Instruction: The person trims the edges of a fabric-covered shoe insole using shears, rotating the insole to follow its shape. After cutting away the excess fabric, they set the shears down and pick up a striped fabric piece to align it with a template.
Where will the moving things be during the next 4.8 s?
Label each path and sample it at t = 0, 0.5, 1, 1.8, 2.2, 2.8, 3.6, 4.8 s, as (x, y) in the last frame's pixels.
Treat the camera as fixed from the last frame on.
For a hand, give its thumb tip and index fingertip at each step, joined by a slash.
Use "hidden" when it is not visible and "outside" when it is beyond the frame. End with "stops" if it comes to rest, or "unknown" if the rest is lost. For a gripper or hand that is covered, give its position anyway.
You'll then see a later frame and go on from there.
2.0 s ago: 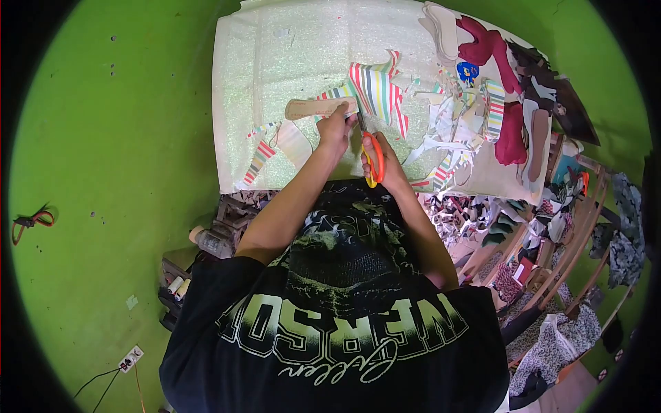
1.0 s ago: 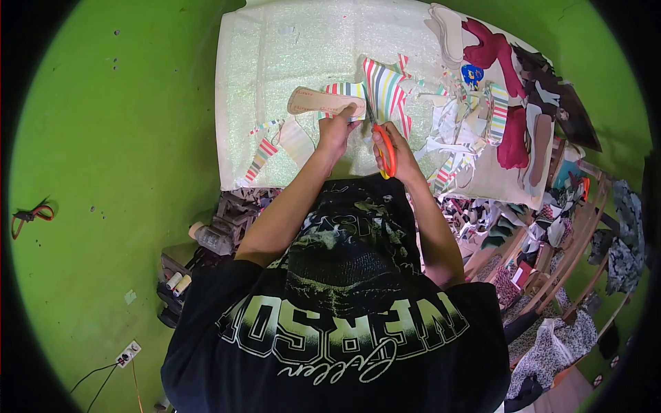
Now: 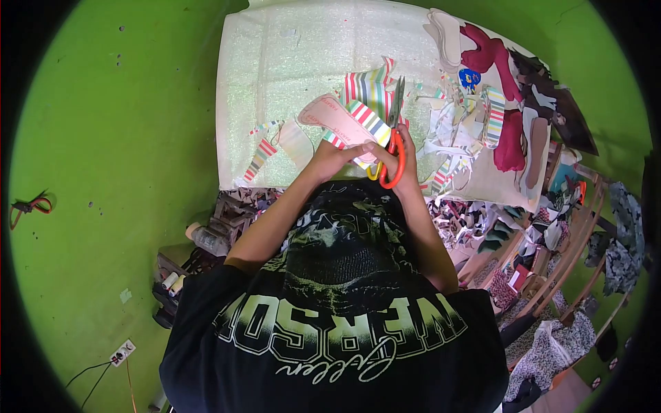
shears with orange and yellow handles: (395, 132) (401, 146) (398, 142) (404, 149) (376, 181) (376, 183) (376, 186) (373, 192)
pink insole covered in striped fabric: (340, 123) (342, 134) (336, 123) (332, 114) (307, 100) (303, 103) (311, 100) (326, 110)
left hand: (366, 149)/(362, 134) (330, 116)/(329, 98) (343, 139)/(348, 121) (352, 128)/(349, 115) (329, 108)/(325, 99) (326, 110)/(324, 101) (333, 114)/(331, 99) (345, 131)/(343, 105)
right hand: (368, 144)/(384, 134) (372, 159)/(390, 142) (365, 154)/(388, 137) (371, 162)/(394, 141) (372, 211)/(374, 177) (385, 213)/(371, 182) (374, 218)/(375, 186) (353, 227)/(375, 193)

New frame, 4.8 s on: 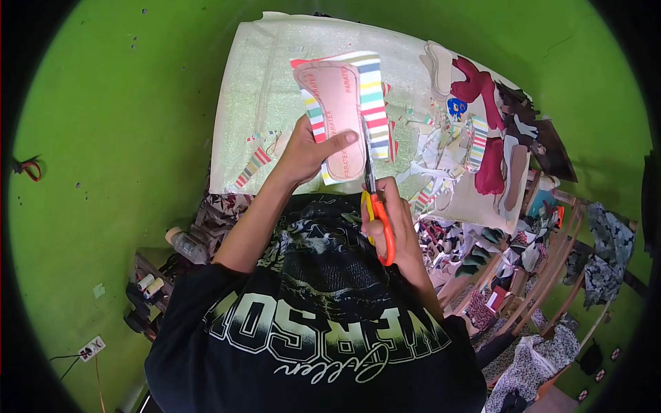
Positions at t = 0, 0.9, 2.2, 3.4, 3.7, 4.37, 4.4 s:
shears with orange and yellow handles: (373, 192) (380, 179) (391, 169) stops
pink insole covered in striped fabric: (338, 117) (352, 130) (364, 138) stops
left hand: (354, 136)/(352, 115) (368, 151)/(370, 133) (374, 163)/(376, 140) (379, 162)/(384, 142) stops
right hand: (356, 220)/(372, 196) (369, 199)/(377, 183) (379, 182)/(387, 173) (370, 186)/(386, 174) (379, 190)/(385, 178) (386, 195)/(391, 178) (385, 197)/(392, 176)

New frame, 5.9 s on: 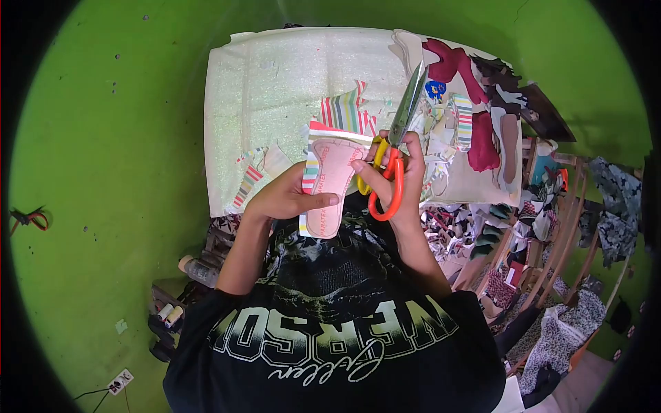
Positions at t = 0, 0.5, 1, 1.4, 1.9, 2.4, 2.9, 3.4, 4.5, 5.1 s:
shears with orange and yellow handles: (393, 145) (376, 153) (368, 195) (360, 195) (363, 201) (361, 204) (364, 209) (365, 213) (368, 208) (379, 199)
pink insole covered in striped fabric: (330, 184) (317, 186) (301, 192) (304, 195) (293, 200) (290, 200) (284, 211) (286, 225) (285, 235) (276, 235)
left hand: (336, 201)/(342, 173) (328, 165)/(330, 154) (324, 151)/(326, 147) (322, 152)/(326, 149) (321, 165)/(322, 161) (320, 167)/(321, 156) (317, 183)/(320, 168) (325, 206)/(328, 185) (329, 227)/(342, 202) (321, 231)/(338, 211)
right hand: (355, 161)/(385, 141) (339, 171)/(369, 149) (375, 239)/(367, 196) (343, 238)/(365, 193) (344, 250)/(371, 199) (347, 253)/(370, 205) (350, 263)/(372, 206) (353, 274)/(373, 206) (371, 278)/(375, 199) (380, 263)/(382, 202)

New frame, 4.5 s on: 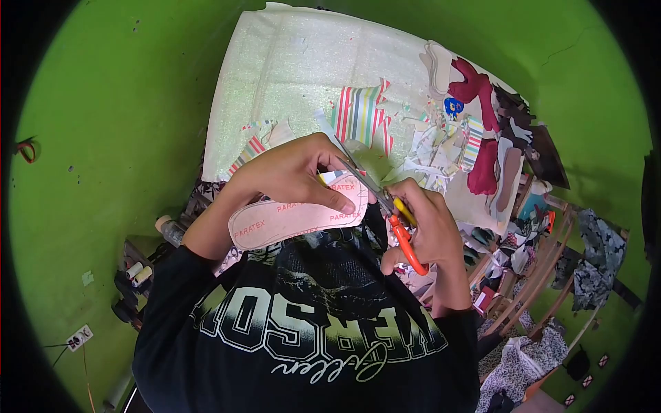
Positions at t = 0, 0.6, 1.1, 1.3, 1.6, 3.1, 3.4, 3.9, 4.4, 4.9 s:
shears with orange and yellow handles: (386, 204) (396, 198) (389, 164) (394, 165) (434, 160) (379, 193) (377, 189) (377, 187) (373, 193) (375, 197)
pink insole covered in striped fabric: (299, 214) (290, 212) (338, 152) (336, 150) (354, 150) (328, 100) (320, 105) (310, 94) (318, 86) (328, 89)
left hand: (348, 215)/(364, 192) (340, 218)/(359, 200) (349, 117)/(344, 91) (329, 114)/(320, 85) (325, 129)/(328, 101) (359, 142)/(313, 77) (355, 142)/(302, 82) (347, 128)/(287, 75) (349, 131)/(306, 69) (348, 135)/(318, 70)
right hand: (376, 273)/(394, 196) (384, 260)/(397, 201) (342, 191)/(369, 156) (351, 189)/(376, 156) (387, 171)/(416, 151) (372, 225)/(367, 179) (381, 225)/(360, 178) (369, 212)/(363, 186) (344, 230)/(364, 193) (353, 250)/(367, 194)

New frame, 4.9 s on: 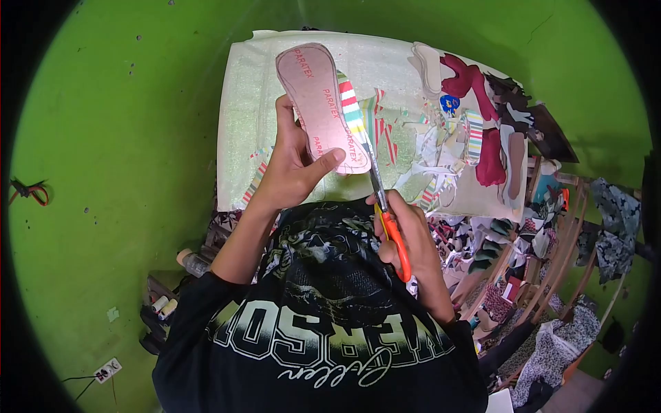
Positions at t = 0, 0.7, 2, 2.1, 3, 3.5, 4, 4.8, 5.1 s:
shears with orange and yellow handles: (382, 203) (378, 206) (380, 192) (380, 192) (379, 191) (410, 168) (391, 185) (370, 197) (372, 193)
pink insole covered in striped fabric: (321, 109) (332, 120) (355, 137) (356, 137) (340, 128) (345, 141) (326, 156) (345, 160) (345, 162)
left hand: (347, 149)/(309, 93) (347, 164)/(325, 103) (366, 179)/(347, 120) (367, 181)/(349, 121) (362, 166)/(333, 115) (361, 171)/(335, 121) (319, 122)/(315, 104) (334, 126)/(326, 119) (339, 128)/(334, 116)
right hand: (367, 256)/(375, 202) (362, 258)/(376, 208) (354, 222)/(369, 180) (350, 221)/(366, 179) (367, 239)/(362, 188) (374, 179)/(388, 160) (360, 219)/(372, 184) (346, 230)/(351, 183) (359, 215)/(367, 194)

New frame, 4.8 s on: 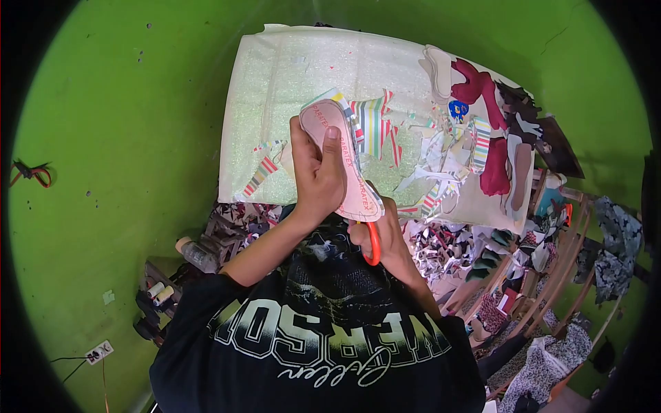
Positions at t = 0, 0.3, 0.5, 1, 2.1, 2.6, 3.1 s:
shears with orange and yellow handles: (368, 200) (370, 196) (369, 192) (375, 187) (403, 188) (410, 192) (389, 151)
pink insole covered in striped fabric: (343, 162) (344, 163) (342, 165) (346, 173) (337, 188) (334, 198) (330, 154)
left hand: (334, 127)/(327, 119) (339, 129)/(335, 116) (342, 129)/(340, 111) (359, 137)/(355, 114) (363, 162)/(372, 138) (365, 176)/(380, 146) (336, 131)/(336, 116)
right hand: (342, 232)/(350, 184) (355, 218)/(365, 197) (341, 237)/(364, 188) (358, 227)/(370, 183) (380, 243)/(407, 185) (389, 251)/(412, 178) (384, 164)/(401, 146)

